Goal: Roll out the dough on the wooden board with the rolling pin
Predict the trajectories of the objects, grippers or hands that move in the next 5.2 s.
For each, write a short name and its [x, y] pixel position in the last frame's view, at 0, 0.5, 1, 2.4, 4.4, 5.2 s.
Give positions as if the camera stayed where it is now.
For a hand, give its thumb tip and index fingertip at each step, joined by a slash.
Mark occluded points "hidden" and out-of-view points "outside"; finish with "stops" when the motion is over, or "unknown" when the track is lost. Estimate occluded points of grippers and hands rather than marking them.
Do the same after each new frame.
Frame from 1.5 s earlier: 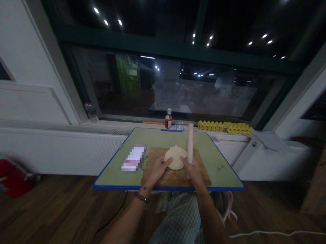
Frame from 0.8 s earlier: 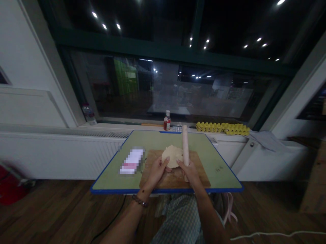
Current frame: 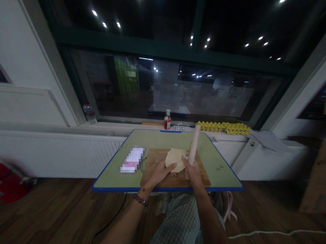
flattened pale dough: [176, 160] [174, 157] [174, 156] [177, 158] [176, 168] [176, 168]
wooden rolling pin: [193, 150] [188, 151] [192, 151] [192, 150] [175, 164] [175, 170]
left hand: [177, 164]/[177, 165] [177, 161]/[178, 161] [176, 159]/[177, 160] [177, 160]/[179, 160] [168, 152]/[166, 145] [170, 161]/[172, 152]

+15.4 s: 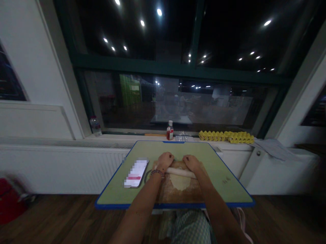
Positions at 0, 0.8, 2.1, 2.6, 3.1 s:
right hand: [181, 162]/[184, 160] [184, 159]/[183, 162] [188, 161]/[189, 165] [188, 162]/[187, 162] [184, 166]/[186, 162]

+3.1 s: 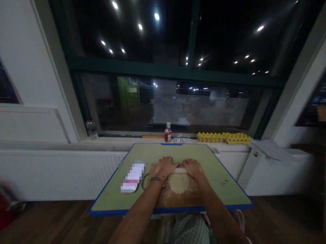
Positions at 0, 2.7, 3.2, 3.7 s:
left hand: [177, 163]/[172, 162] [175, 162]/[171, 159] [176, 166]/[173, 161] [175, 162]/[169, 152]

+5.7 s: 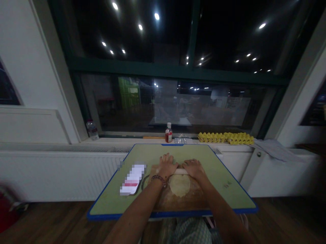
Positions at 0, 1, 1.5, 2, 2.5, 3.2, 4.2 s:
left hand: [176, 164]/[174, 159] [180, 168]/[178, 162] [185, 180]/[180, 165] [181, 164]/[173, 156] [176, 162]/[171, 157] [176, 162]/[172, 160] [176, 162]/[173, 160]

